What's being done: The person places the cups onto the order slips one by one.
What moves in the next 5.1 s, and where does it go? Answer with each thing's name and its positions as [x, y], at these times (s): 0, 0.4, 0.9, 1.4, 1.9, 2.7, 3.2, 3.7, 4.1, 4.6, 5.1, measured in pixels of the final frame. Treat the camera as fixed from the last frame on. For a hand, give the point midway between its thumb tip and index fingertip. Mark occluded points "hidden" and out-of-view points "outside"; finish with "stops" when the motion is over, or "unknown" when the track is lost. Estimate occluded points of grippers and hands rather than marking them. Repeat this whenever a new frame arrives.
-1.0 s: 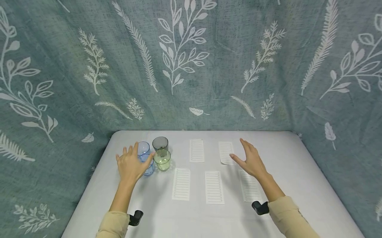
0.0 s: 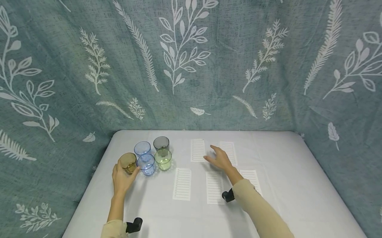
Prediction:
amber glass cup: [128, 163] [128, 163] [128, 163] [128, 162] [128, 163] [124, 152] [137, 142] [153, 138] [165, 139] [176, 141] [185, 142]
left hand: [136, 162] [133, 162] [132, 163] [133, 162] [134, 163] [130, 153] [142, 143] [157, 138] [168, 139] [179, 141] [188, 141]
right hand: [211, 150] [207, 153] [206, 155] stops

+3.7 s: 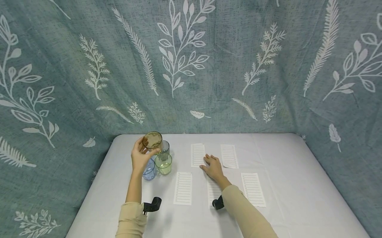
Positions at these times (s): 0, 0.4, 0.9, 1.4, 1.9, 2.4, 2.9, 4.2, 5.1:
amber glass cup: [153, 141] [164, 143] [176, 144] [185, 145] [192, 150] [197, 151] stops
left hand: [157, 141] [168, 142] [179, 144] [188, 144] [195, 148] [199, 149] [200, 148] [196, 148] [171, 159]

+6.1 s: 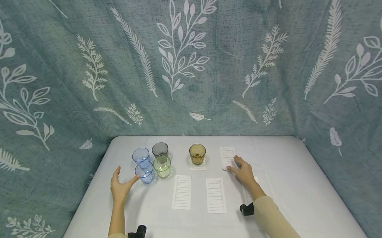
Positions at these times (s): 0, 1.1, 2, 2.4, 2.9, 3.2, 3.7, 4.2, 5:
blue glass cup: [144, 172] [145, 171] [144, 171] [143, 169] [141, 165] [142, 161] [142, 157] [146, 152] [160, 147]
left hand: [136, 169] [150, 170] [150, 169] [148, 167] [147, 163] [147, 160] [148, 154] [152, 150] [164, 145]

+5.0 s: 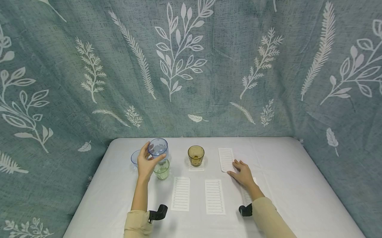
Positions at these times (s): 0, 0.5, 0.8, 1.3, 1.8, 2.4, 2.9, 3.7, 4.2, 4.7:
blue glass cup: [158, 149] [169, 145] [176, 144] [188, 142] [197, 141] [208, 142] [215, 143] [224, 149] [226, 152] [228, 154]
left hand: [162, 147] [173, 143] [180, 141] [191, 139] [200, 139] [210, 140] [218, 141] [226, 146] [228, 150] [229, 153]

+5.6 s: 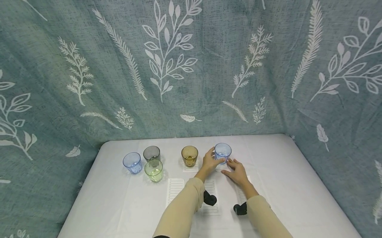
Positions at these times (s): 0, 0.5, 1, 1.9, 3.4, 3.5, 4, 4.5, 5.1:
left hand: [223, 151] [220, 152] [207, 155] [150, 166] [136, 161] stops
right hand: [228, 164] [228, 164] [228, 164] [220, 173] [177, 207] [177, 207] [178, 204] [180, 201] [181, 201]

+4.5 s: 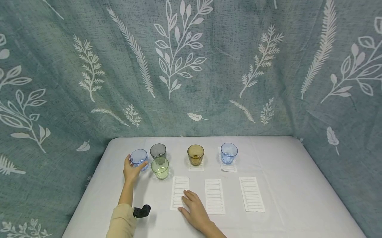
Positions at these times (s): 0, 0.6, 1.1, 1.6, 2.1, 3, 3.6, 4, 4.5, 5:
blue glass cup: [139, 158] [139, 158] [139, 158] [136, 159] [134, 162] [141, 168] [147, 171] [153, 173] [161, 176] [169, 179]
left hand: [144, 157] [143, 157] [143, 158] [141, 159] [139, 162] [146, 167] [152, 171] [158, 172] [165, 175] [172, 177]

